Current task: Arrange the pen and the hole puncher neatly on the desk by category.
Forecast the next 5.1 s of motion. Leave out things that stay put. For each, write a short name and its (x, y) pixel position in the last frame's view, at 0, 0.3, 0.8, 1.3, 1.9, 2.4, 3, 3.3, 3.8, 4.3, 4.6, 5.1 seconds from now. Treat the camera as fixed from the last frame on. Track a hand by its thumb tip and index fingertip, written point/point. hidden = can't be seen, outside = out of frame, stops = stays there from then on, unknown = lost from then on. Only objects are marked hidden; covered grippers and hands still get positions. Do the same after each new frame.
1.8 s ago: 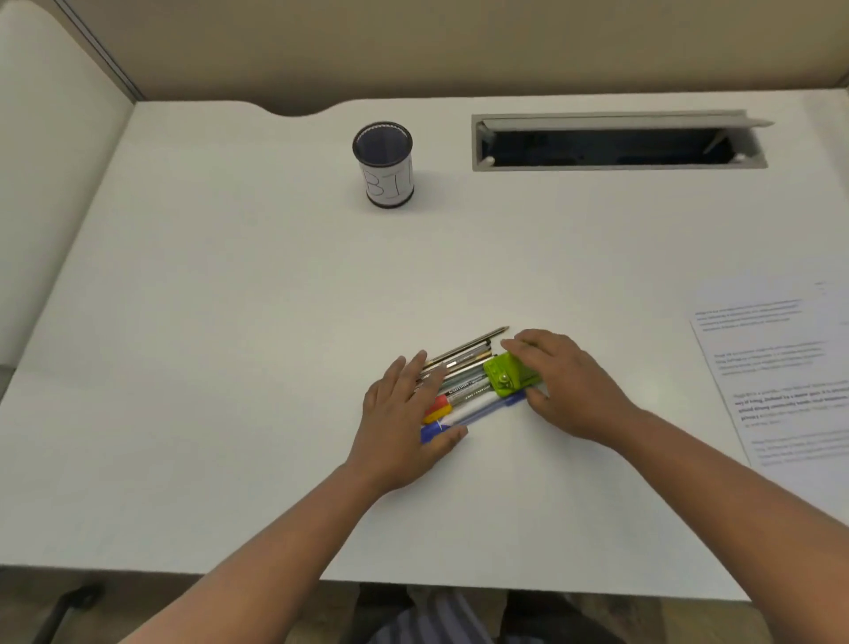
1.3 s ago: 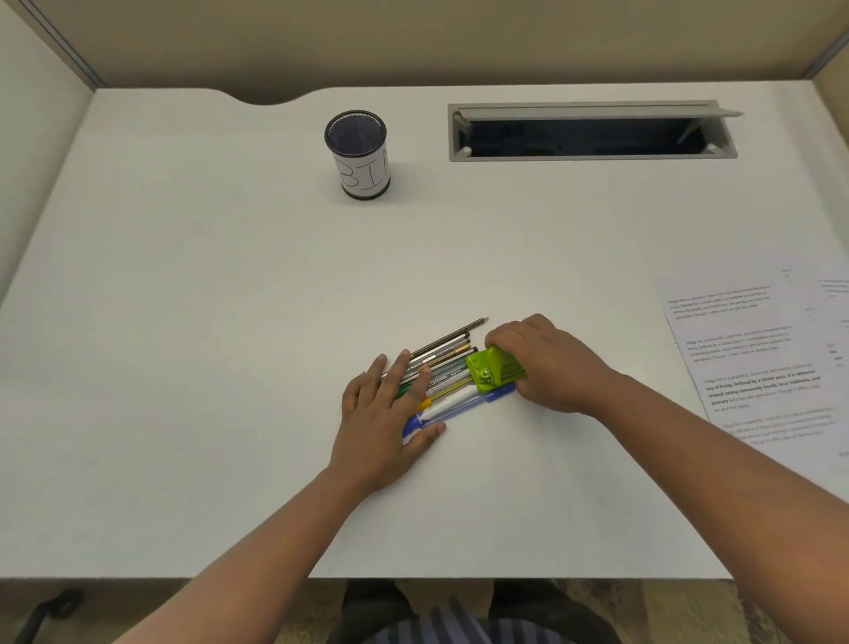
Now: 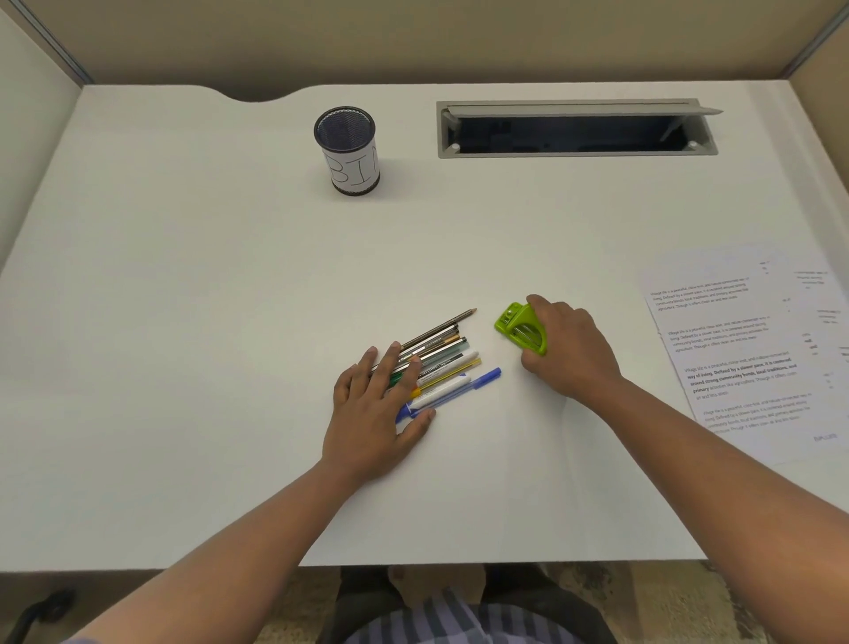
bunch of pens, markers and pencils: (438, 364) (438, 364) (438, 364) (421, 367) (420, 368) (431, 376) (452, 365) (458, 367) (464, 380) (476, 383) (485, 378) (503, 391)
left hand: (423, 407)/(412, 363) (425, 408)/(411, 361) (410, 411)/(411, 410) (414, 408)/(421, 402) (411, 385)/(431, 385) (468, 423)/(482, 407) (449, 370)/(433, 356) (449, 376)/(439, 364) (447, 389)/(455, 376) (473, 374)/(476, 372) (493, 388)/(494, 380) (479, 362)/(474, 326)
right hand: (528, 352)/(533, 301) (530, 355)/(533, 301) (488, 406)/(475, 399) (500, 405)/(484, 401) (502, 385)/(491, 368) (458, 389)/(462, 384) (485, 386)/(485, 386) (484, 390)/(484, 390) (485, 387)/(481, 391) (487, 370)/(469, 373) (487, 360)/(454, 363) (483, 358)/(472, 359)

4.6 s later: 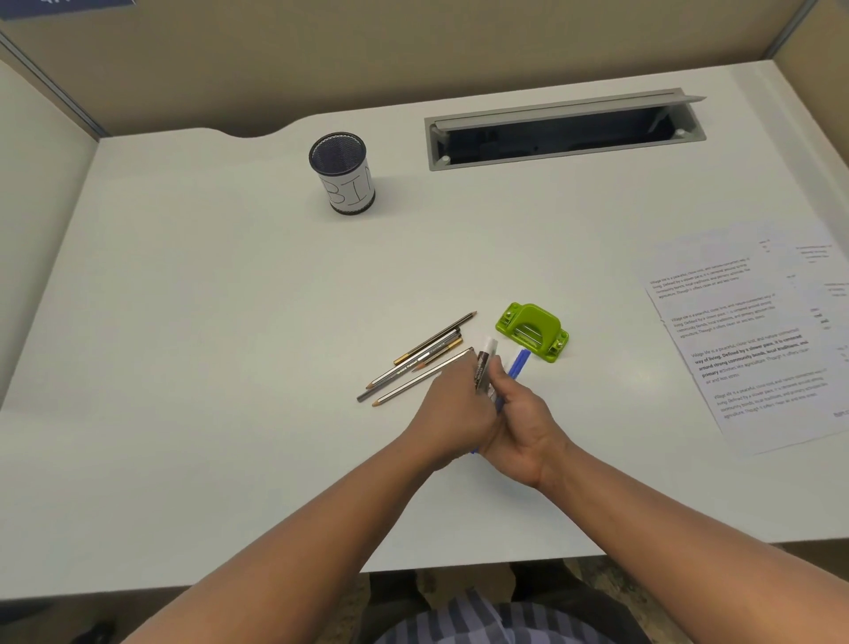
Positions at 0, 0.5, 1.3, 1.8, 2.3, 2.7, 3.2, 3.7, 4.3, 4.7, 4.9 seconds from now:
bunch of pens, markers and pencils: (486, 377) (504, 389) (499, 397) (494, 397) (468, 397) (455, 411) (428, 399) (289, 347) (129, 387) (151, 383) (154, 384)
left hand: (494, 386)/(496, 379) (479, 362)/(471, 327) (446, 362)/(437, 354) (430, 381)/(441, 363) (449, 361)/(459, 356) (442, 349)/(466, 369) (441, 346)/(446, 363) (282, 350)/(268, 361) (141, 359)/(128, 351) (173, 362)/(152, 351) (174, 378)/(143, 344)
right hand: (488, 360)/(457, 365) (484, 358)/(473, 361) (490, 369)/(489, 378) (486, 368)/(488, 378) (464, 370)/(461, 370) (447, 358)/(431, 374) (447, 326)/(391, 358) (272, 356)/(302, 307) (129, 355)/(123, 335) (164, 355)/(156, 334) (162, 370)/(158, 340)

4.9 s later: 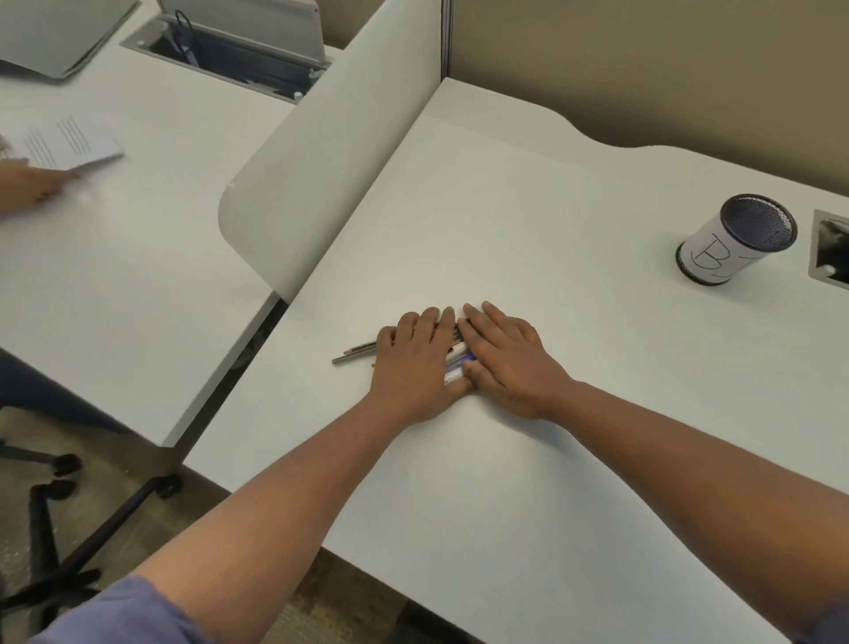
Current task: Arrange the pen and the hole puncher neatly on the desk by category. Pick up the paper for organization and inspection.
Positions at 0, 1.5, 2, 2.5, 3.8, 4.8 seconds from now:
left hand: (472, 372)/(442, 315) (736, 494)/(737, 431) outside outside (847, 377)/(843, 343) outside
right hand: (468, 360)/(462, 320) (819, 525)/(826, 479) outside outside outside outside

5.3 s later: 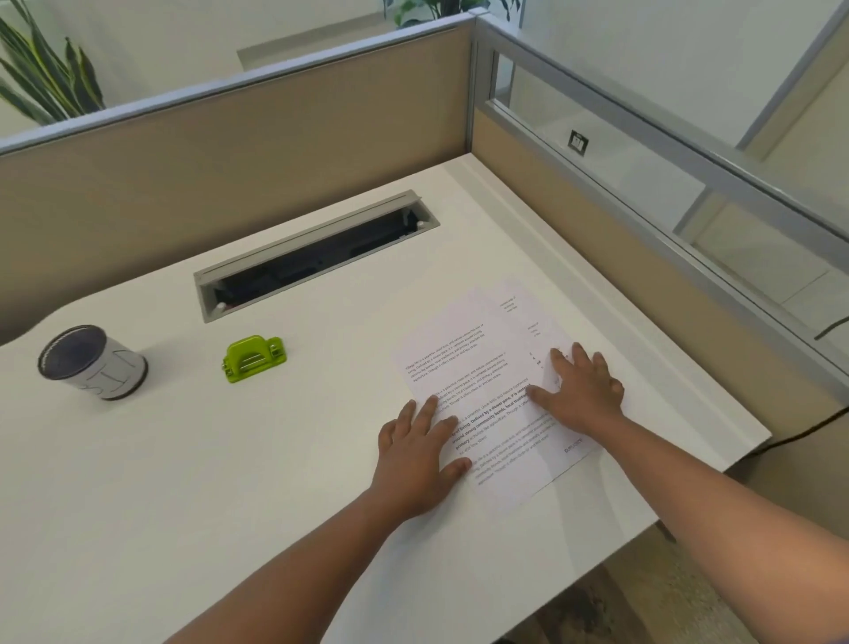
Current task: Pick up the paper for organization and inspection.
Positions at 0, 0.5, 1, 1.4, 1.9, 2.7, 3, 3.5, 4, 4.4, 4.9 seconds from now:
stack of printed paper sheets: (497, 394) (398, 450) (311, 487) (310, 487) (322, 484) (290, 463) (258, 399) (269, 411) (281, 419) stops
left hand: (465, 457)/(452, 415) (323, 547)/(319, 499) (200, 592)/(174, 538) (179, 600)/(193, 559) (192, 584)/(186, 550) (156, 527)/(151, 505) (78, 502)/(87, 487) (95, 505)/(102, 485) (136, 506)/(143, 485) (143, 513)/(144, 494) (140, 516)/(154, 502)
right hand: (526, 387)/(556, 350) (406, 466)/(434, 417) (312, 503)/(347, 465) (295, 505)/(316, 486) (294, 516)/(312, 488) (280, 487)/(262, 465) (247, 459)/(236, 442) (239, 466)/(216, 448) (248, 479)/(214, 467) (255, 481)/(219, 472) (259, 489)/(236, 473)

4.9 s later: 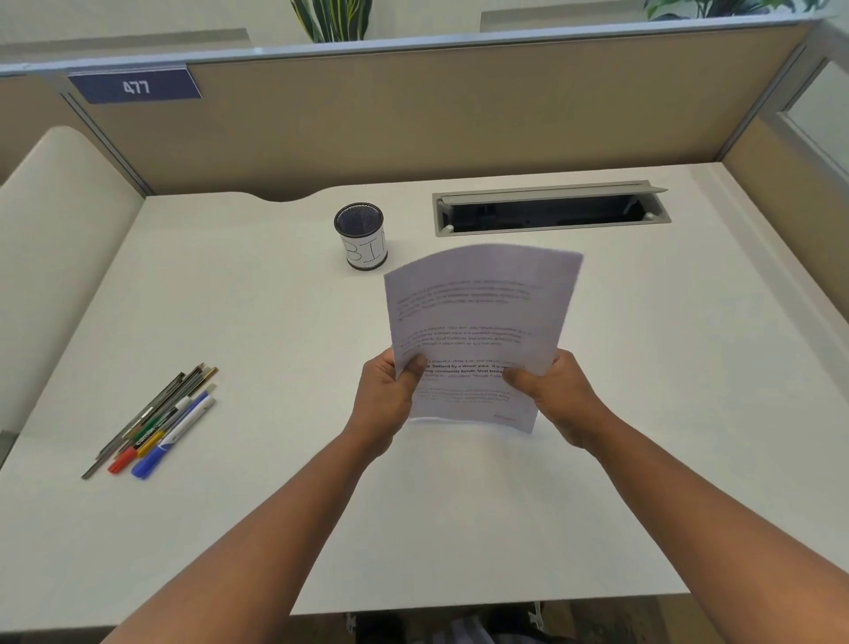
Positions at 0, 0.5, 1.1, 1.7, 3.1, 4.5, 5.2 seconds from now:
stack of printed paper sheets: (475, 339) (426, 290) (458, 307) (466, 344) (467, 290) (476, 328) (453, 313)
left hand: (419, 353)/(430, 347) (402, 338)/(401, 320) (392, 340)/(362, 328) (385, 354)/(388, 345) (405, 350)/(401, 330) (420, 345)/(433, 334) (413, 352)/(418, 335)
right hand: (505, 374)/(496, 353) (521, 367)/(520, 345) (531, 351)/(527, 330) (538, 360)/(534, 349) (500, 347)/(503, 334) (517, 355)/(503, 337) (515, 364)/(509, 349)

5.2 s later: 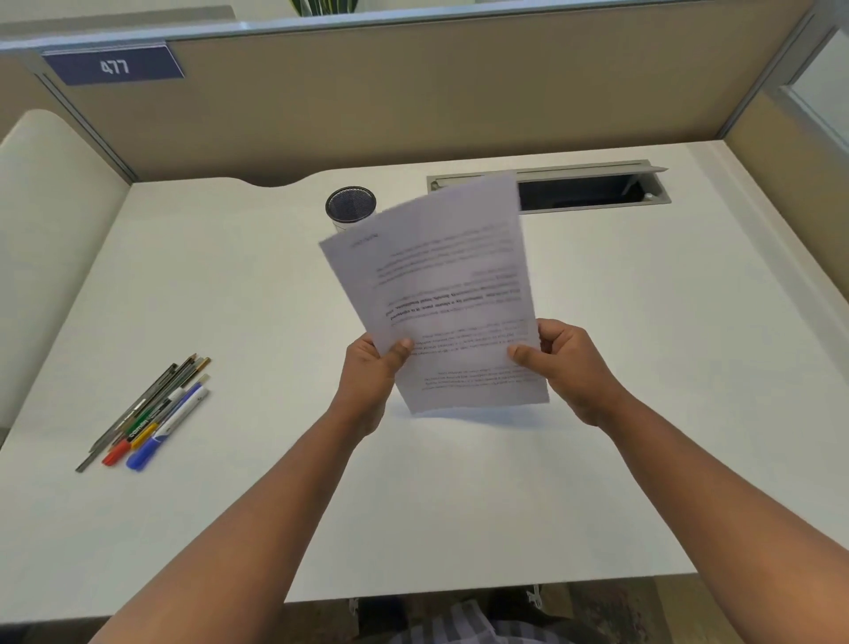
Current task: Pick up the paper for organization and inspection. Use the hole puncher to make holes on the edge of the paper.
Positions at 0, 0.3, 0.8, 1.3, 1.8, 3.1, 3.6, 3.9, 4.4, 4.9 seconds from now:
stack of printed paper sheets: (448, 299) (426, 267) (462, 283) (461, 328) (462, 333) (463, 325) (482, 302) (488, 312) (536, 334) (537, 340)
left hand: (408, 339)/(413, 321) (411, 331)/(403, 304) (379, 319)/(340, 300) (377, 329)/(382, 314) (380, 345)/(388, 333) (382, 351)/(386, 339) (428, 358)/(421, 338) (442, 366)/(433, 347) (435, 321)/(415, 299) (471, 266)/(465, 239)
right hand: (512, 350)/(506, 334) (510, 353)/(509, 328) (528, 335)/(530, 312) (534, 345)/(529, 328) (533, 353)/(527, 339) (547, 343)/(566, 316) (500, 342)/(502, 319) (511, 347)/(511, 326) (550, 364)/(554, 344) (553, 367)/(556, 349)

